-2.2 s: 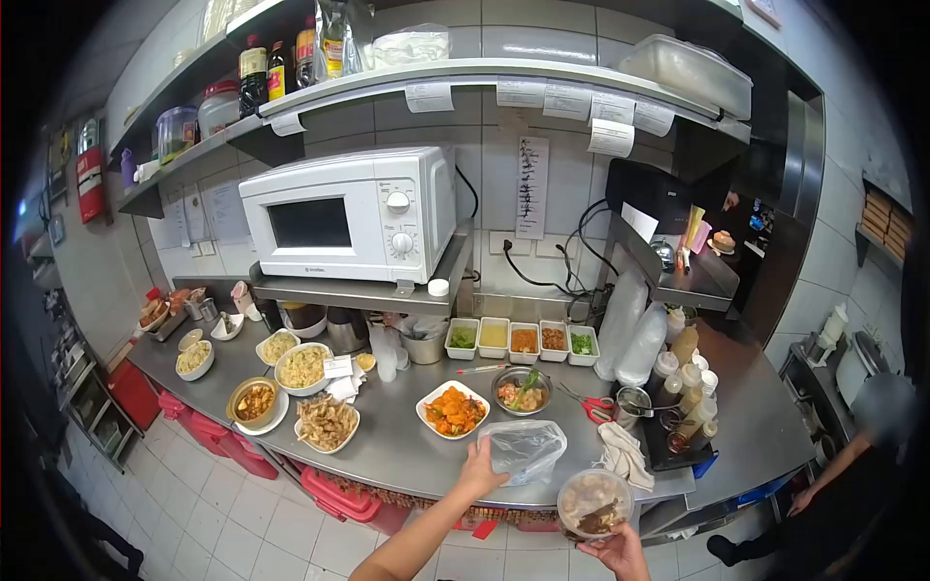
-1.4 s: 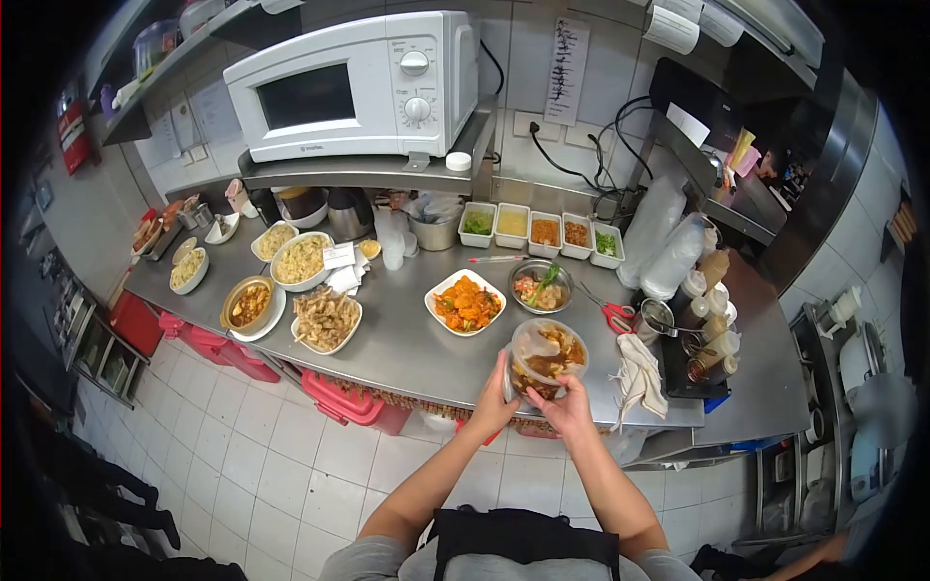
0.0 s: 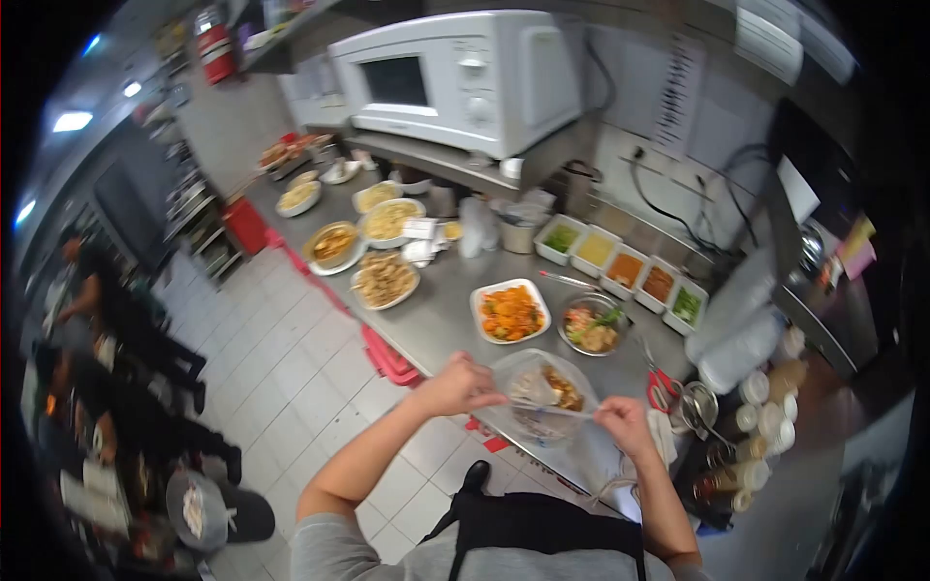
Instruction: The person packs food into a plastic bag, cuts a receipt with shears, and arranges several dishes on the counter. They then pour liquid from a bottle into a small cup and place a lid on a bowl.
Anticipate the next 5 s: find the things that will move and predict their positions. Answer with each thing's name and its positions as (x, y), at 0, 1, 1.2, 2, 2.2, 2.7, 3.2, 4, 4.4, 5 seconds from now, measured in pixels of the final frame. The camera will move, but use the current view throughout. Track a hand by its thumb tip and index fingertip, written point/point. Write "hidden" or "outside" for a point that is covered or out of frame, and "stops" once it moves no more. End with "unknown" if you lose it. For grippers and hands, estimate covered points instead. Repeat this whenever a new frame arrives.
round clear lidded food container: (543, 399) (564, 412) stops
clear plastic bag: (541, 405) (546, 362) (553, 388) (530, 379) (547, 394) (599, 369) (607, 388) (592, 381) (558, 374) (568, 359)
red-handled shears: (657, 381) (657, 381) (657, 381) (657, 381) (657, 381) (657, 381) (655, 367) (692, 364) (630, 400) (666, 410)
left hand: (500, 405)/(487, 398) (551, 320)/(546, 323) (549, 335)/(543, 333) (540, 350)/(537, 321) (569, 340)/(561, 334) (555, 326)/(556, 317) (585, 379)/(591, 357) (586, 359)/(611, 343) (594, 358)/(590, 352) (556, 357)/(548, 280)
right hand: (600, 410)/(603, 420) (541, 369)/(542, 368) (554, 362)/(555, 361) (543, 413)/(552, 397) (551, 439)/(556, 433) (610, 449)/(621, 448) (658, 384)/(661, 375) (698, 390)/(706, 360) (646, 408)/(646, 366) (668, 407)/(673, 399)

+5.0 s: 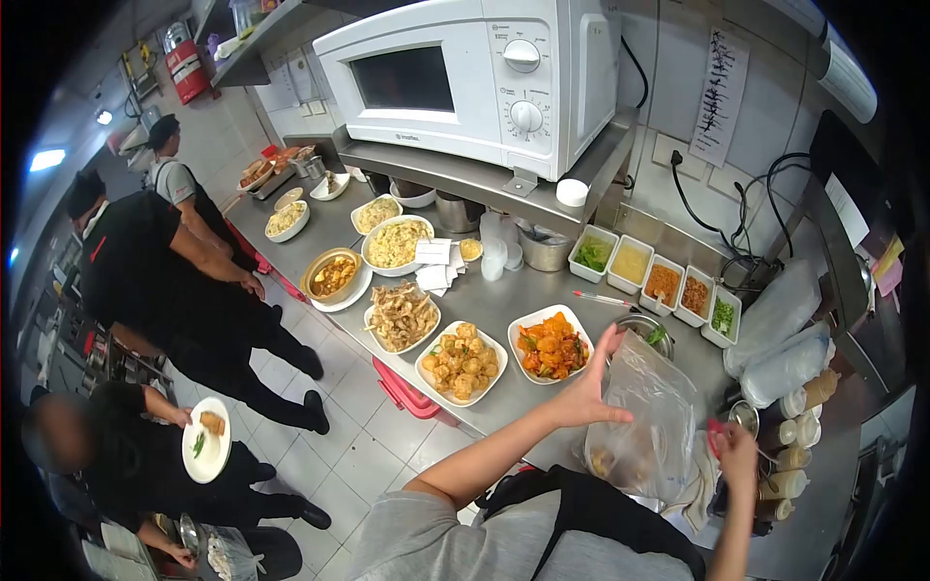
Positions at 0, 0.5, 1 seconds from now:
clear plastic bag: (644, 418) (652, 437) (648, 439)
red-handled shears: (715, 434) (702, 454) (698, 412)
left hand: (632, 419)/(613, 326) (673, 416)/(684, 401) (653, 391)/(657, 387)
right hand: (722, 437)/(726, 428) (660, 454)/(681, 425) (701, 433)/(691, 428)

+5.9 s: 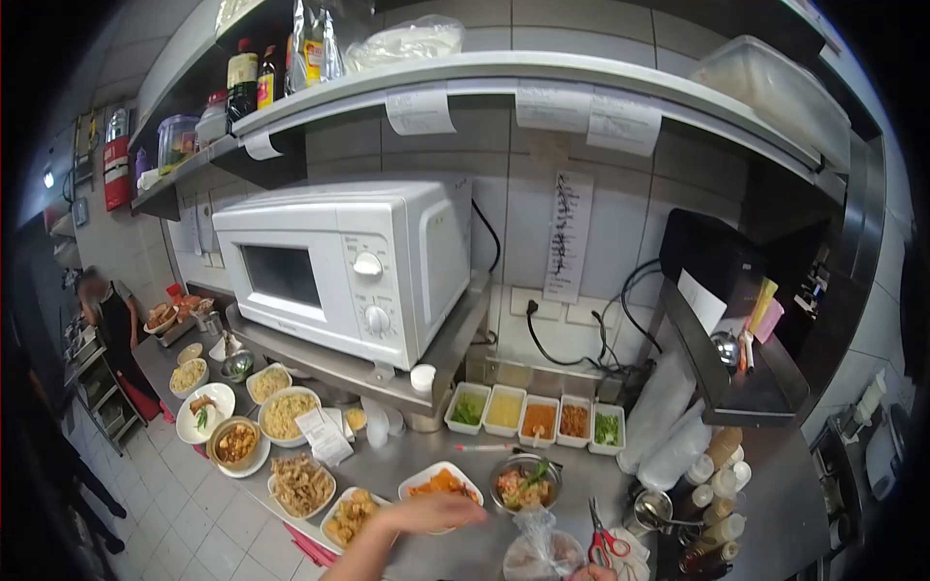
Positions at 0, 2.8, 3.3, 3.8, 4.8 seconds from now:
white plate with rice, greens and fried meat: (205, 413) outside hidden hidden (781, 535)
left hand: (474, 520)/(481, 517) outside unknown

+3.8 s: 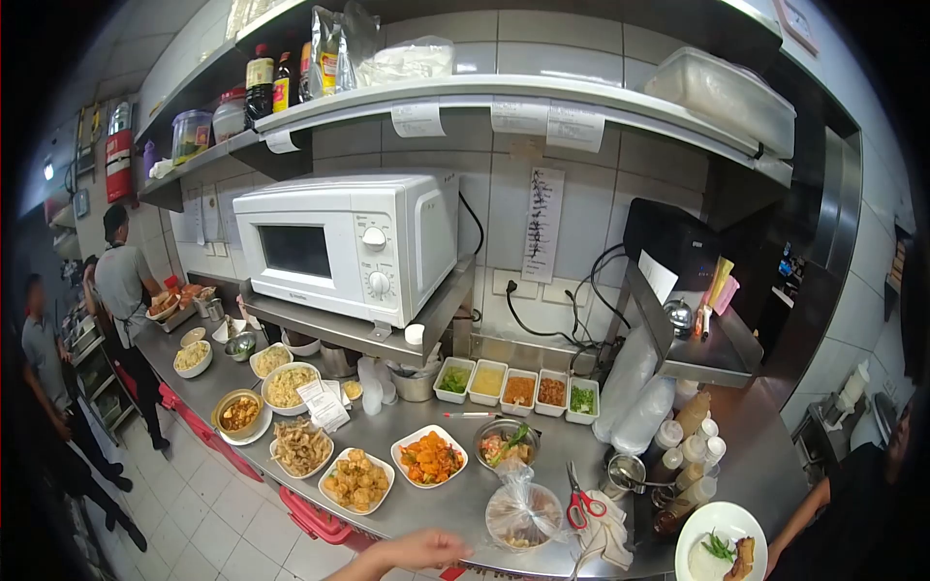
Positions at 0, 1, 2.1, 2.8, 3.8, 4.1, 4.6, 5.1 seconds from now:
white plate with rice, greens and fried meat: hidden (760, 508) (756, 447) stops
small white sauce cup: hidden hidden (729, 448) hidden (729, 488) stops
squeeze bottle of light brown sauce: (693, 411) (693, 411) (693, 411) (686, 409) (749, 494) (750, 490) (753, 490) (717, 408)

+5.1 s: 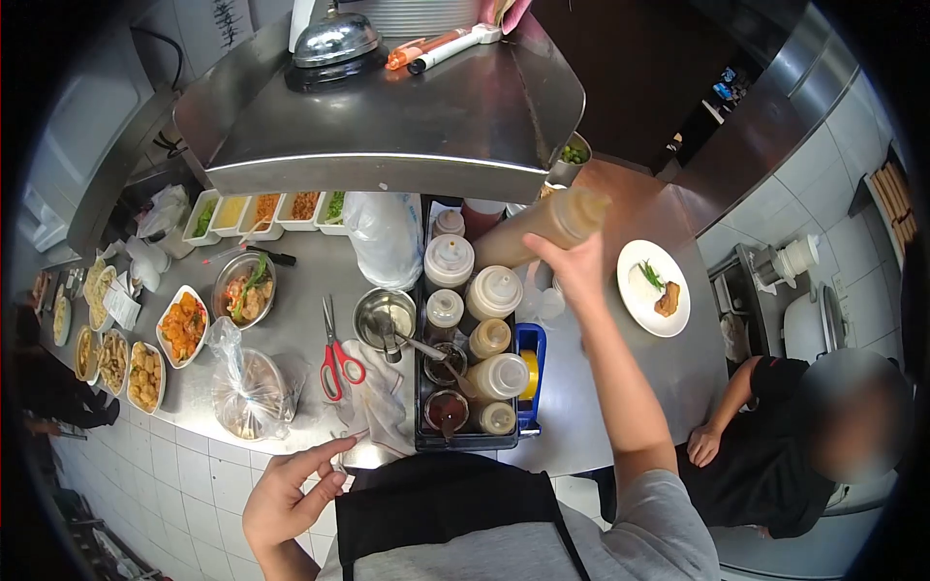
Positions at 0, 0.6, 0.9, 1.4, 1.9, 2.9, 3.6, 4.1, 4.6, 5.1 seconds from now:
squeeze bottle of light brown sauce: (541, 228) (500, 231) stops
squeeze bottle of dark sauce: (494, 293) (490, 283) (552, 270) (684, 300) (671, 314) (503, 287) (512, 290) stops
large white bowl of fried rice: (99, 295) (99, 295) (99, 295) (99, 295) (99, 295) (99, 295) (99, 295) (105, 300) (100, 295) (63, 324)
left hand: (345, 478)/(351, 445) (360, 475)/(368, 441) (349, 472)/(354, 442) (376, 449)/(380, 424) (374, 444)/(380, 418) (190, 481)/(181, 456) (96, 374)/(99, 373) (104, 321)/(111, 317) (101, 314)/(105, 306) (69, 354)/(73, 340)
right hand: (530, 243)/(560, 205) (482, 306)/(508, 265) (570, 274)/(591, 237) (677, 287)/(693, 275) (659, 314)/(682, 298) (492, 309)/(505, 255) (240, 449)/(256, 395) (160, 449)/(170, 415) (166, 436)/(176, 403) (145, 418)/(143, 398)

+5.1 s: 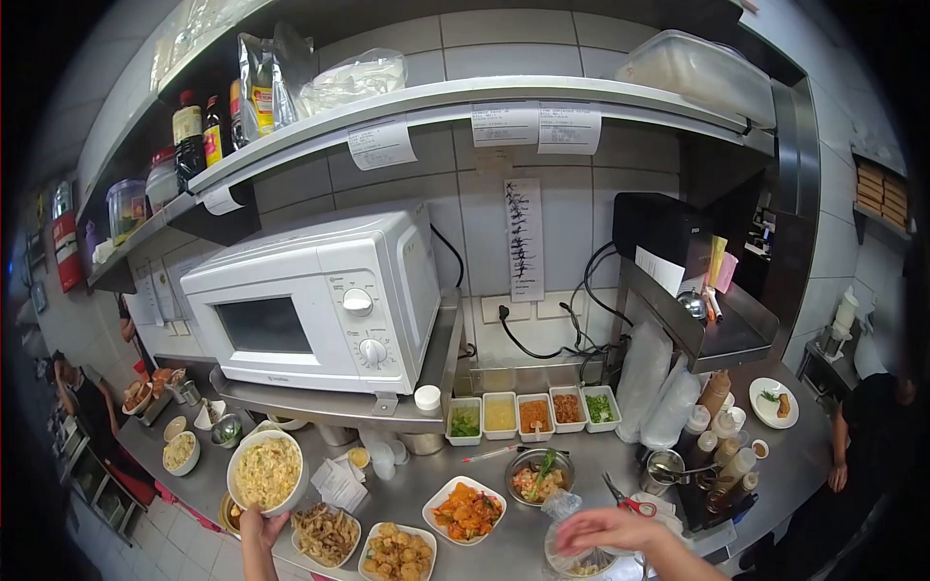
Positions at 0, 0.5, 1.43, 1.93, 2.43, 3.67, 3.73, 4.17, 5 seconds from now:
large white bowl of fried rice: (267, 472) outside hidden hidden hidden (768, 485) stops
left hand: (262, 505)/(267, 494) outside unknown
right hand: (578, 544)/(560, 534) (481, 535)/(441, 562) unknown

